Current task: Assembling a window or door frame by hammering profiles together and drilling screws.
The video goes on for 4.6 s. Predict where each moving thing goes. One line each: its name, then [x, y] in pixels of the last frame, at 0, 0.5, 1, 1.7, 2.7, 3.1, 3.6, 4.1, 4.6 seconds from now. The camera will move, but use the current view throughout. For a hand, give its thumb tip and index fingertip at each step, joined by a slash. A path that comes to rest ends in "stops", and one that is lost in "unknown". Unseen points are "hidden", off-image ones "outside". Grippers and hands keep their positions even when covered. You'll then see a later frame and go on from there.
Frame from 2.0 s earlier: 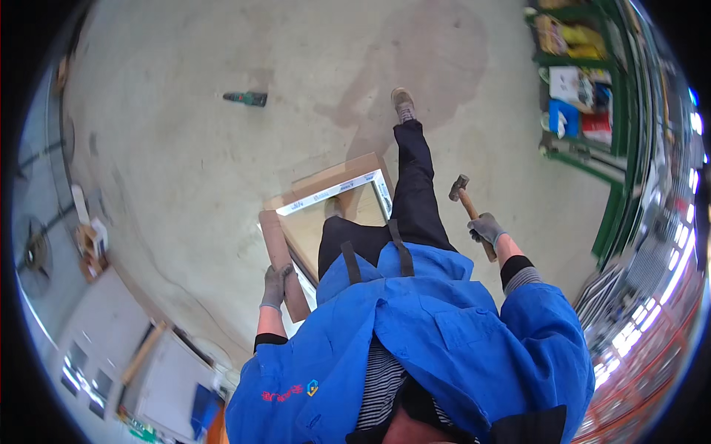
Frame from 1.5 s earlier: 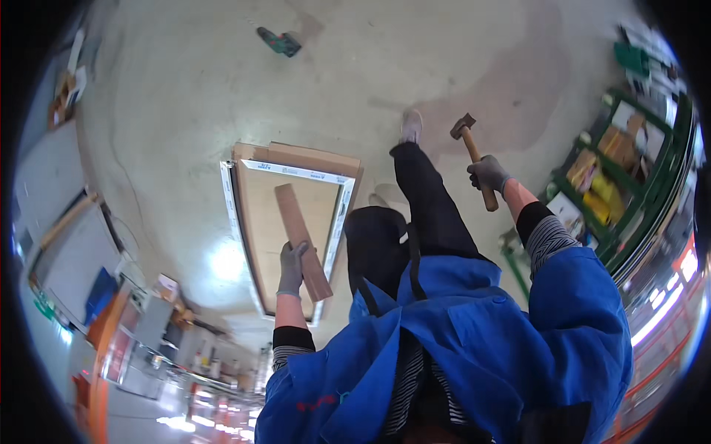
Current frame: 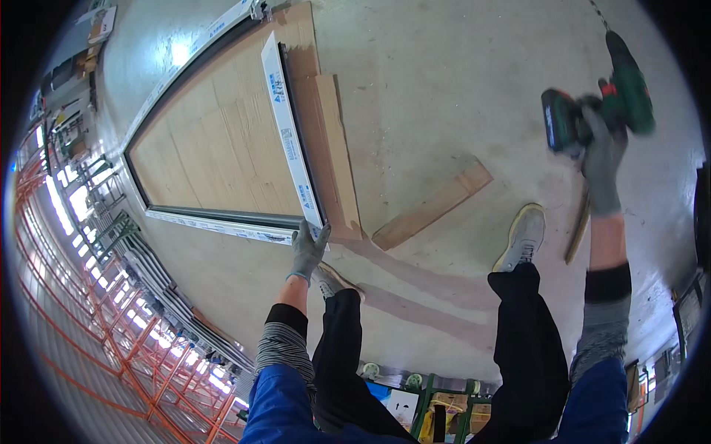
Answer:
green cordless drill: [605, 102] [442, 288] [424, 300] [405, 296] [391, 283] [405, 295] [406, 295] [397, 275] [385, 268]
short white frame profile: [289, 133] [295, 141] [275, 170] [251, 191] [256, 206] [251, 199] [236, 202] [232, 196] [252, 199]
three-sided white window frame: [213, 224] [219, 229] [237, 246] [219, 246] [208, 256] [205, 251] [202, 245] [200, 245] [207, 246]
left hand: [326, 229]/[306, 222] [329, 222]/[313, 221] [310, 245]/[303, 247] [288, 267]/[284, 264] [287, 275]/[285, 277] [289, 277]/[286, 278] [286, 277]/[283, 276] [281, 277]/[282, 272] [290, 272]/[291, 273]
right hand: [587, 108]/[598, 89] [454, 287]/[454, 267] [413, 310]/[411, 286] [397, 309]/[394, 282] [385, 288]/[388, 284] [398, 306]/[388, 275] [397, 305]/[390, 271] [385, 268]/[394, 271] [375, 274]/[386, 267]

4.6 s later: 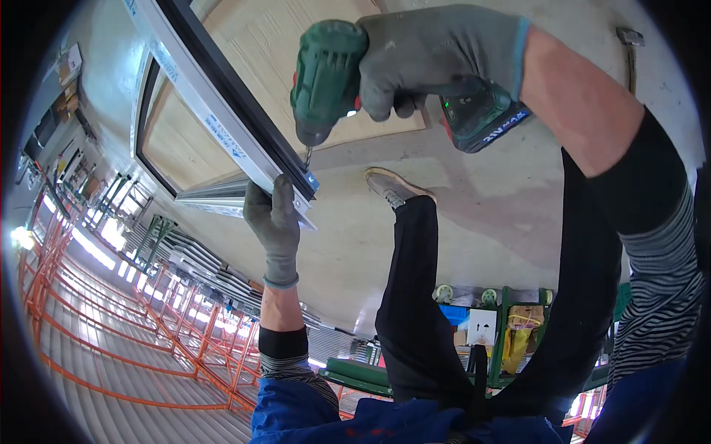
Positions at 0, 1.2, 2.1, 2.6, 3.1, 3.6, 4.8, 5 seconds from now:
wooden-handled hammer: [632, 69] [632, 69] [632, 69] [633, 81] [632, 219] [200, 127] [347, 112] [326, 80]
wooden block: [489, 71] [489, 71] [501, 55] [486, 99] [340, 269] [320, 230] [340, 156] [342, 160]
green cordless drill: [372, 83] outside hidden hidden hidden hidden hidden hidden
short white frame profile: [217, 102] [289, 22] [306, 21] stops
three-sided white window frame: [211, 199] [240, 157] [248, 164] stops
left hand: [278, 176]/[284, 180] [360, 92]/[342, 104] [494, 100]/[481, 73] [490, 124]/[463, 110] [352, 247]/[376, 232] [333, 218]/[349, 204] [353, 135]/[367, 135] [352, 132]/[368, 138]
right hand: [373, 120]/[389, 112] outside [630, 87]/[642, 81] [626, 88]/[624, 91] [610, 252]/[617, 246] [193, 190]/[205, 169] [336, 118]/[350, 119] [308, 85]/[324, 84]

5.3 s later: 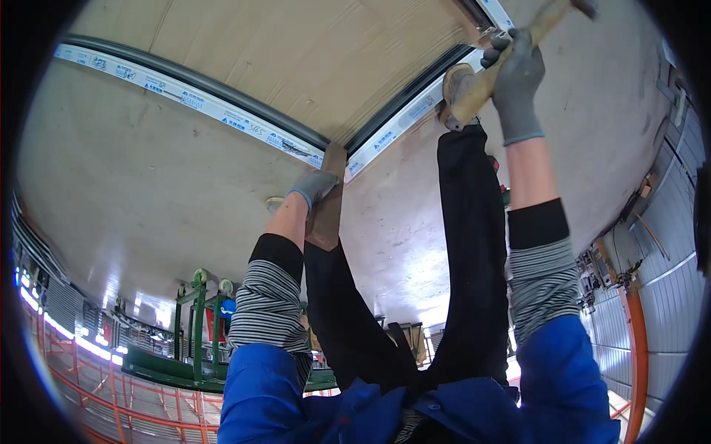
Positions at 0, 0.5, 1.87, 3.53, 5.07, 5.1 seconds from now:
wooden-handled hammer: [520, 50] [384, 154] [360, 188] [383, 168] [358, 184] [361, 177]
wooden block: [327, 195] [330, 196] [322, 201] [331, 196] [301, 217] [298, 217]
left hand: [332, 180]/[325, 184] [336, 176]/[327, 181] [348, 175]/[339, 178] [334, 180]/[325, 181] [300, 209]/[298, 215] [299, 211]/[297, 216]
right hand: [504, 33]/[487, 39] [365, 161]/[367, 166] [381, 174]/[383, 177] [405, 133]/[416, 135] [360, 203]/[366, 209] [366, 195]/[372, 201]

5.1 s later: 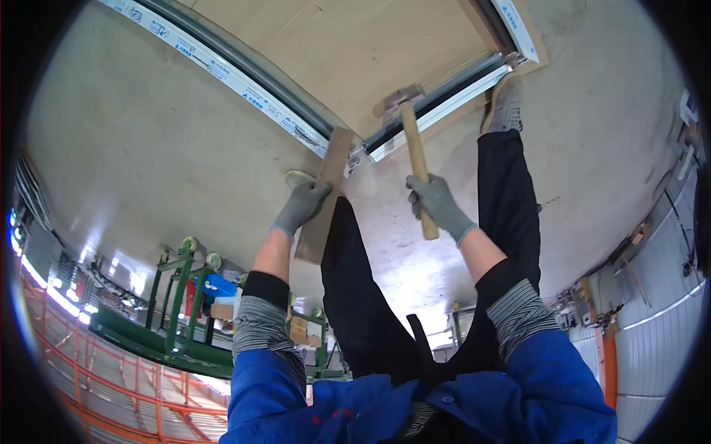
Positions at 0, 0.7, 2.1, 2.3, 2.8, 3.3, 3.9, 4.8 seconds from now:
wooden-handled hammer: [418, 159] [393, 120] [428, 208] [428, 208] [428, 208] [428, 208] [428, 208] [402, 229]
wooden block: [323, 195] [299, 226] [358, 228] [364, 227] [358, 228] [354, 228] [355, 228] [337, 233]
short white frame profile: [442, 104] [442, 104] [440, 108] [450, 126] [447, 135] [436, 125] [448, 123] [448, 123]
left hand: [327, 189]/[321, 195] [291, 225]/[305, 219] [369, 243]/[359, 233] [371, 241]/[362, 231] [369, 244]/[362, 233] [367, 243]/[359, 232] [353, 233]/[354, 229] [350, 235]/[352, 228]
right hand: [405, 182]/[408, 191] [401, 131]/[407, 135] [427, 102]/[444, 111] [444, 125]/[443, 122] [464, 131]/[454, 123] [453, 122]/[449, 119] [431, 179]/[439, 172] [410, 193]/[419, 191]

